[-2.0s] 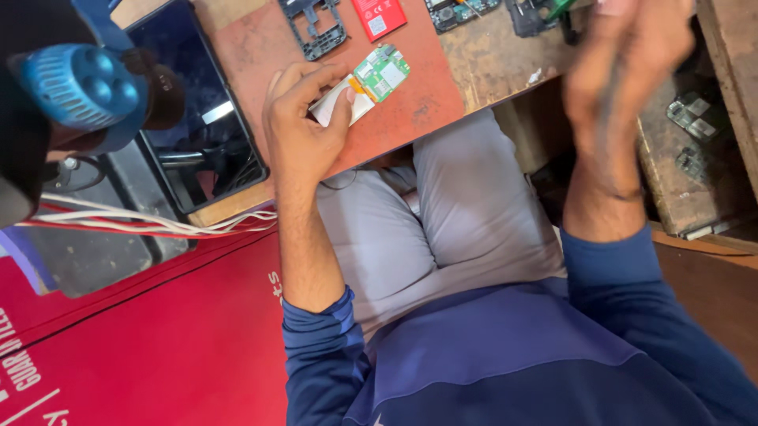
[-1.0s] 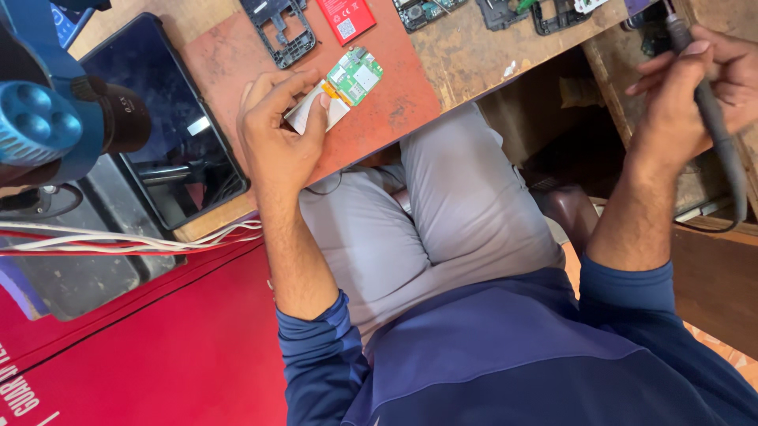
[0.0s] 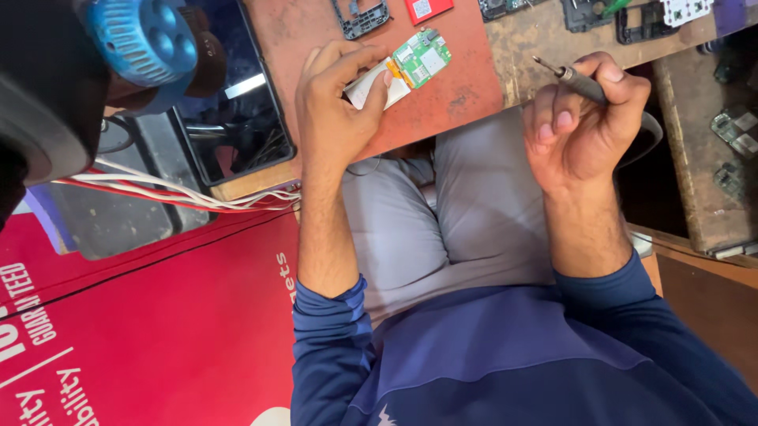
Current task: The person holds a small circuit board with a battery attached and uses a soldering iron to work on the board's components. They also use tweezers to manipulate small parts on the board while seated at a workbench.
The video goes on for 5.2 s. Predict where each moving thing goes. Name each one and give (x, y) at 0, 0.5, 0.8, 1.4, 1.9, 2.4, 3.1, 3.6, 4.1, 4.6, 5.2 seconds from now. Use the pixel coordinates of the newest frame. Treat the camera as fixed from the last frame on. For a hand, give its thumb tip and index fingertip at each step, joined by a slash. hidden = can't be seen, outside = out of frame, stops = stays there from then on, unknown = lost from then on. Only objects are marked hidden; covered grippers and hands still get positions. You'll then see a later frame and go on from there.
soldering iron: (592, 90) (488, 120) (472, 126) (465, 128) stops
right hand: (619, 70)/(581, 85) (453, 94)/(453, 78) (438, 93)/(442, 87) (430, 90)/(430, 87) (428, 93)/(430, 87) (430, 95)/(430, 94) (428, 92)/(427, 82) stops

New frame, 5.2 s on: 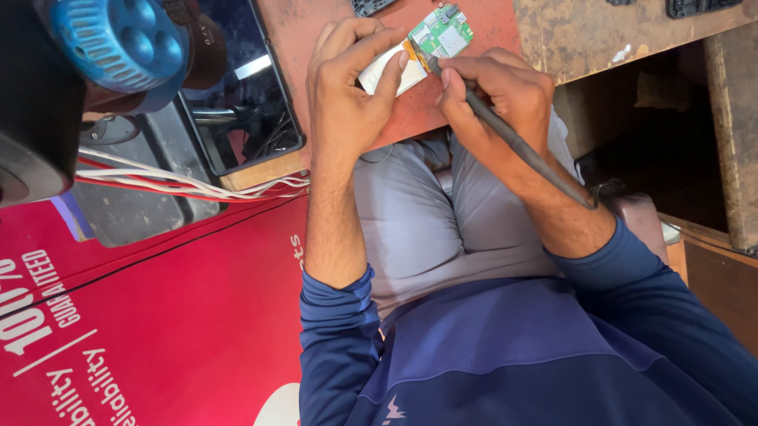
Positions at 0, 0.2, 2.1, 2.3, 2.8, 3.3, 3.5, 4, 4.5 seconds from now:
soldering iron: (483, 111) (493, 110) hidden (509, 99) (543, 69) stops
metal tweezers: hidden hidden hidden (398, 51) (351, 50) (329, 18) (335, 13) (345, 10) (343, 14)
left hand: (402, 57)/(398, 31) (400, 58)/(396, 35) (372, 44)/(371, 34) (414, 69)/(406, 44) (374, 55)/(373, 33) (348, 22)/outside (351, 16)/(343, 3) (359, 13)/outside (362, 16)/(348, 4)

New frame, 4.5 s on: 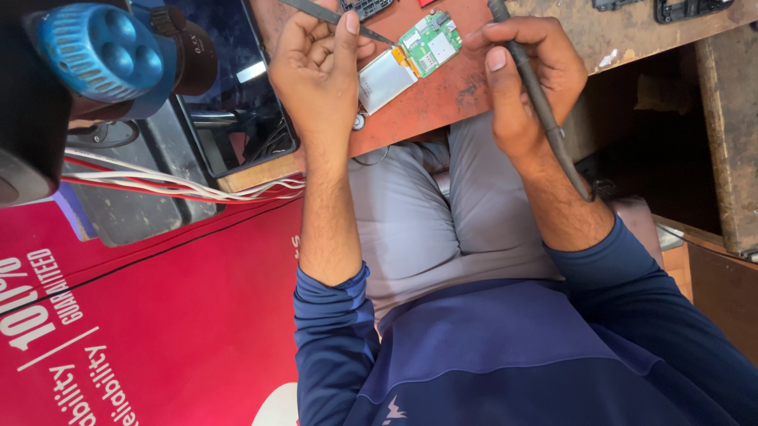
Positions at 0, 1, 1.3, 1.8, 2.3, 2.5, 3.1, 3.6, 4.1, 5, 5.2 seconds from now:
soldering iron: (527, 71) (468, 121) (471, 117) (487, 105) (491, 104) (488, 107) (479, 114) (473, 117) (474, 119) stops
left hand: (351, 19)/(338, 8) (352, 32)/(340, 24) stops
right hand: (496, 48)/(492, 34) (435, 85)/(439, 69) (438, 85)/(440, 67) (443, 73)/(441, 58) (446, 72)/(443, 56) (443, 75)/(443, 58) (439, 83)/(443, 66) (440, 87)/(444, 73) (441, 88)/(443, 70) stops

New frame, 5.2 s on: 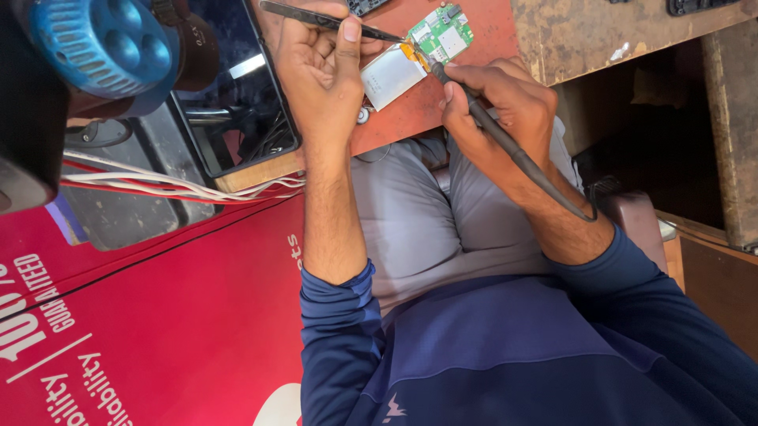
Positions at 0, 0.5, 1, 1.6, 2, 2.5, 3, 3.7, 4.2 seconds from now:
soldering iron: (483, 118) (483, 118) (479, 121) (480, 122) (493, 122) (485, 125) (472, 137) (463, 143) (464, 144)
right hand: (448, 88)/(453, 67) (449, 88)/(454, 67) (447, 91)/(451, 70) (450, 91)/(454, 73) (454, 85)/(456, 71) (452, 91)/(459, 78) (444, 97)/(451, 83) (437, 100)/(444, 94) (438, 101)/(445, 93)

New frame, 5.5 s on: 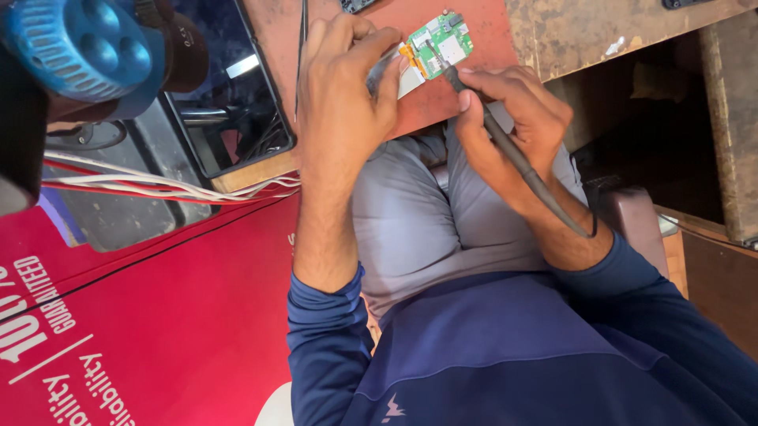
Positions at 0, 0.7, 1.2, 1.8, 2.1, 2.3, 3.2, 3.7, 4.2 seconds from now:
soldering iron: (496, 133) (491, 136) (475, 138) (467, 142) (465, 144) (464, 144) (460, 149) (459, 150) (465, 141)
left hand: (402, 60)/(396, 36) (401, 57)/(402, 41) (405, 58)/(399, 43) (404, 56)/(400, 40) (403, 56)/(399, 40) (403, 55)/(400, 40) (403, 59)/(400, 41) (398, 59)/(394, 41) (402, 96)/(383, 39)
right hand: (465, 95)/(468, 72) (458, 96)/(462, 81) (447, 107)/(452, 88) (439, 107)/(446, 87) (437, 106)/(443, 89) (438, 108)/(442, 88) (435, 116)/(442, 97) (437, 116)/(441, 97) (437, 105)/(441, 84)

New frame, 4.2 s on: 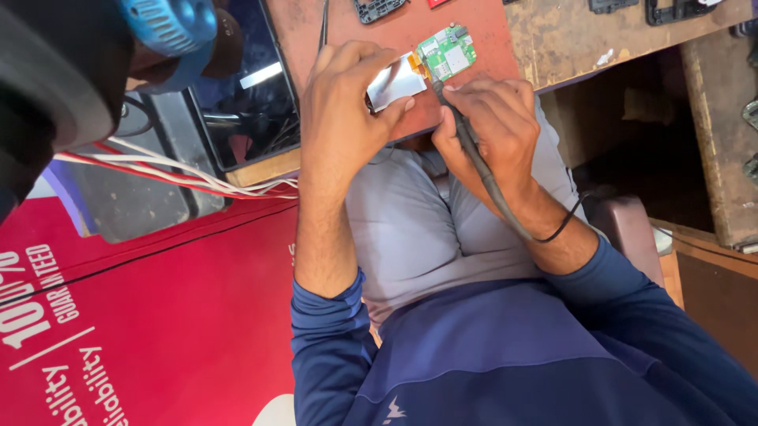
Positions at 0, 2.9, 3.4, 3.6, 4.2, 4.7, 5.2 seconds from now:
soldering iron: (469, 146) hidden hidden outside outside outside outside
left hand: (411, 104)/(395, 51) (413, 85)/(389, 46) stops

